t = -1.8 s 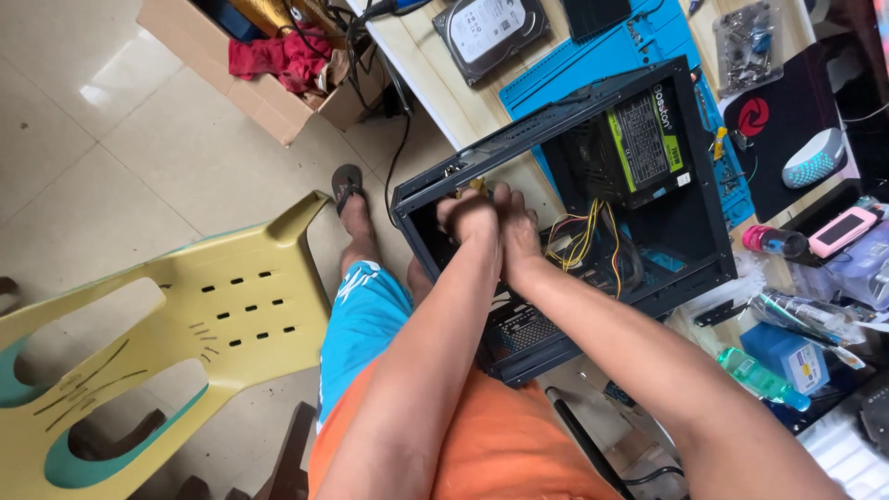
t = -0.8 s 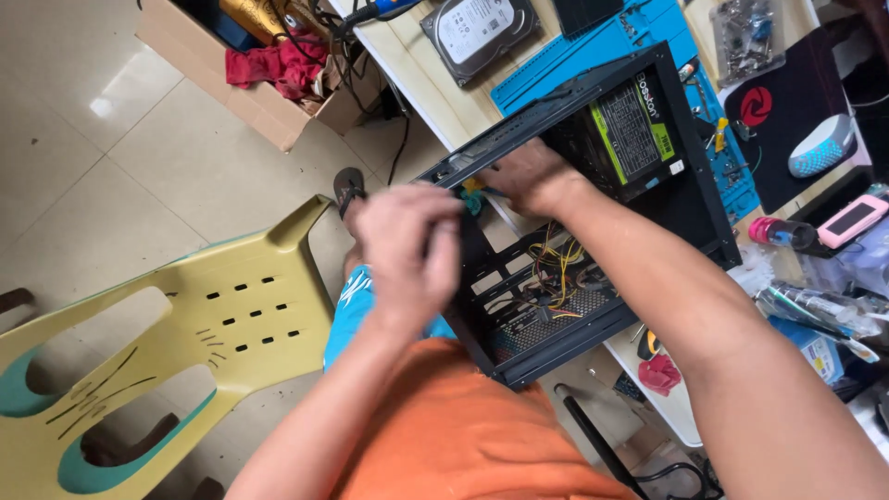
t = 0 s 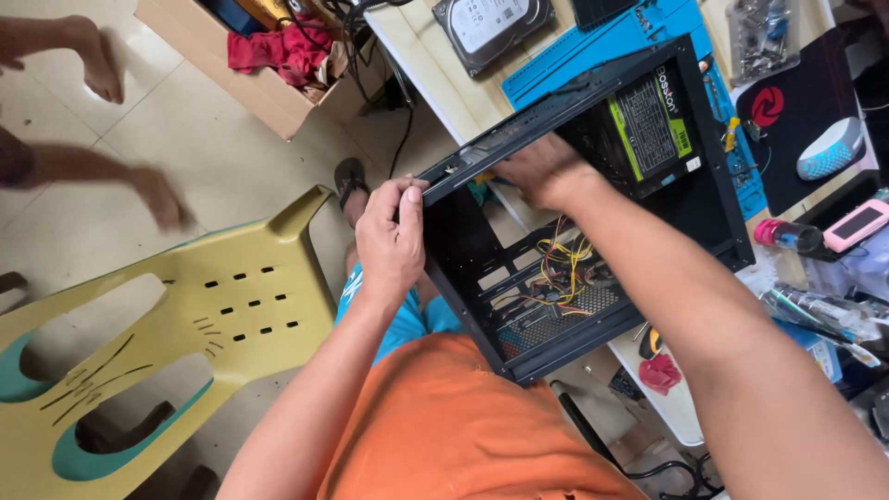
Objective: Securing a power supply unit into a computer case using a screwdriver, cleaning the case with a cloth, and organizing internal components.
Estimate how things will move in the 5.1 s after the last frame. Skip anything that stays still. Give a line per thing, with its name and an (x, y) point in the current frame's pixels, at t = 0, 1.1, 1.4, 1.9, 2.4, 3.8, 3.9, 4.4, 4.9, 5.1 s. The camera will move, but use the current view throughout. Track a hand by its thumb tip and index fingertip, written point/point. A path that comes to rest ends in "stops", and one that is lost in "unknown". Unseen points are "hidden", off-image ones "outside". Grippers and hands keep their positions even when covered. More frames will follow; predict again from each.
blue and yellow pliers: (492, 179) (493, 175) (494, 176) (481, 195) (492, 175) stops
right hand: (496, 177)/(486, 165) (509, 186)/(491, 164) (515, 196)/(502, 179) (482, 228)/(486, 198) (516, 197)/(496, 173) (510, 186)/(482, 169) (507, 186)/(479, 170) (506, 183)/(484, 170) (505, 185)/(487, 172) (513, 194)/(489, 176)

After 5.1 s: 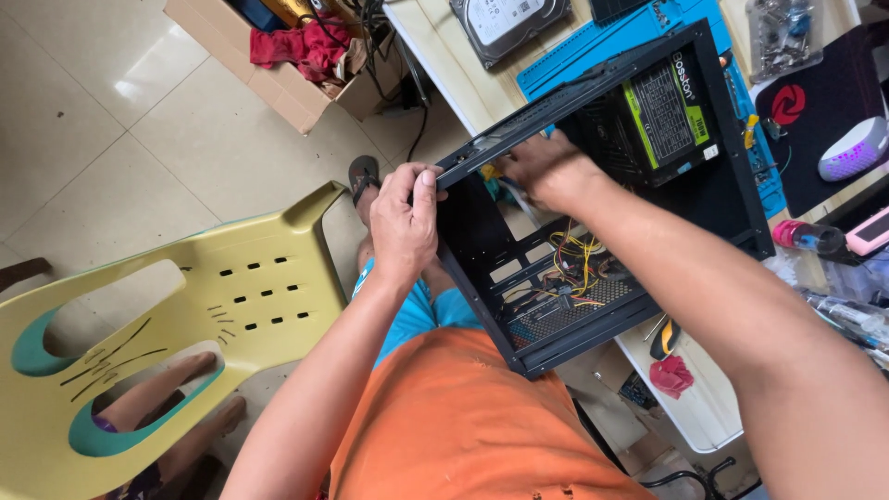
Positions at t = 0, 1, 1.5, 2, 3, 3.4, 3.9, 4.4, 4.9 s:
blue and yellow pliers: (503, 171) (499, 171) (473, 198) (499, 176) (502, 172) (487, 186) (504, 198) (560, 168) (552, 170)
left hand: (425, 172)/(438, 170) (422, 167)/(437, 166) (423, 168)/(439, 169) (423, 167)/(437, 167) (424, 167)/(439, 167) (425, 168)/(440, 168) (455, 180)/(444, 166) stops
right hand: (525, 190)/(501, 171) (525, 190)/(506, 167) (459, 230)/(478, 201) (513, 202)/(501, 173) (522, 193)/(508, 173) (486, 220)/(494, 197) (492, 235)/(504, 207) (542, 192)/(543, 175) (459, 171)/(467, 170)

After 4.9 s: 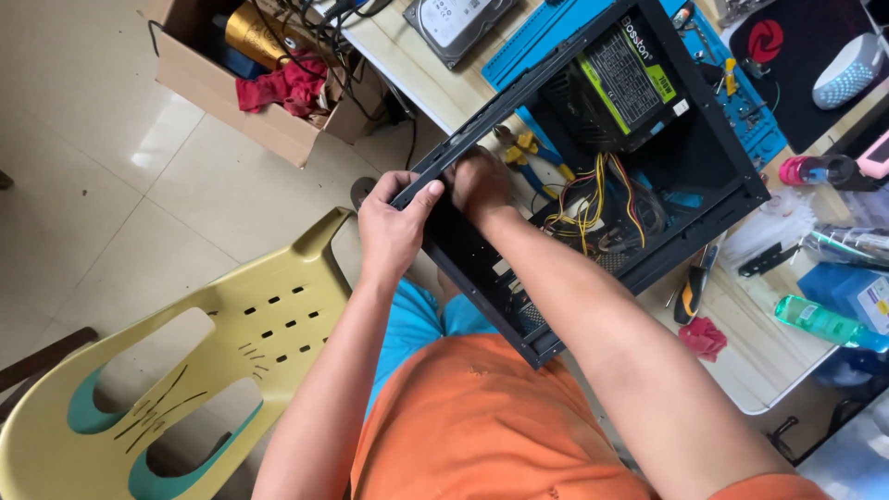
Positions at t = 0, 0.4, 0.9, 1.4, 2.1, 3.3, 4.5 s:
blue and yellow pliers: (528, 156) (528, 156) (522, 157) (517, 158) (827, 207) (486, 159) (481, 158)
left hand: (439, 185)/(423, 182) (438, 187)/(423, 186) (417, 183)/(424, 193) (427, 191)/(424, 189) (435, 150)/(428, 173) (403, 152)/(409, 152) (431, 161)/(435, 157)
right hand: (445, 175)/(453, 172) (447, 175)/(457, 174) (497, 166)/(501, 146) (502, 176)/(515, 145) (829, 161)/(745, 103) (505, 177)/(502, 172) (501, 163)/(484, 155)

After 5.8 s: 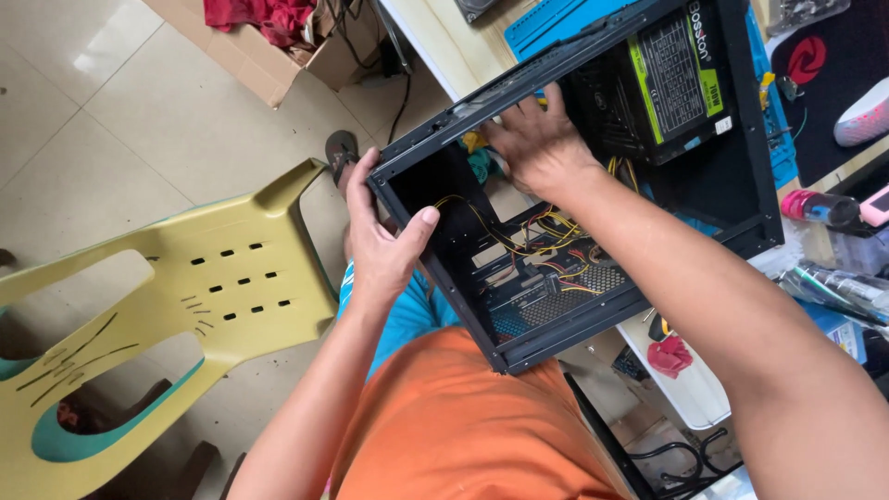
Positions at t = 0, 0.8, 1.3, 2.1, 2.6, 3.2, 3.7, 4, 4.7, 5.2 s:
blue and yellow pliers: (488, 143) (485, 145) (458, 174) (483, 154) (475, 166) (486, 153) (481, 166) (491, 149) (463, 176) (494, 146)
right hand: (493, 177)/(481, 118) (497, 169)/(496, 149) (440, 208)/(462, 177) (494, 176)/(488, 150) (472, 197)/(480, 166) (492, 177)/(494, 155) (481, 188)/(490, 165) (509, 165)/(493, 142) (447, 205)/(470, 168) (511, 158)/(499, 139)

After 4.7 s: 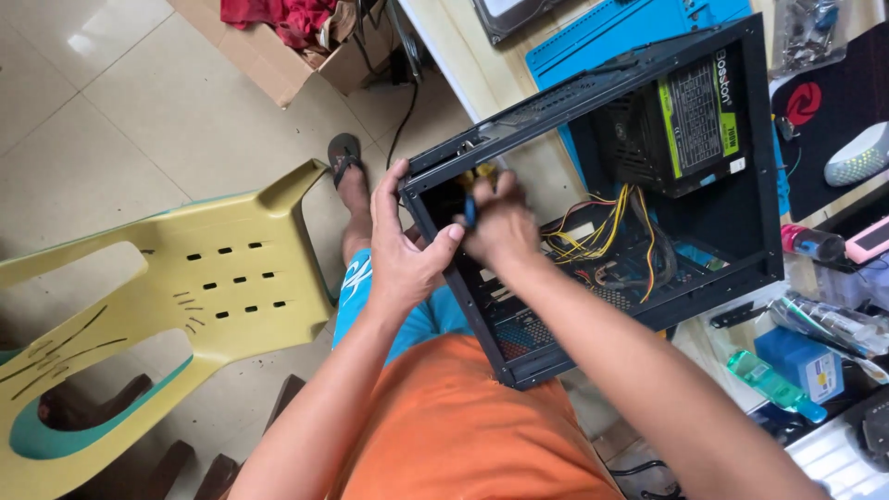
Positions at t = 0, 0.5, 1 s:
blue and yellow pliers: (476, 192) (509, 165) (475, 189)
right hand: (459, 219)/(483, 185) (526, 178)/(514, 159) (453, 215)/(482, 187)

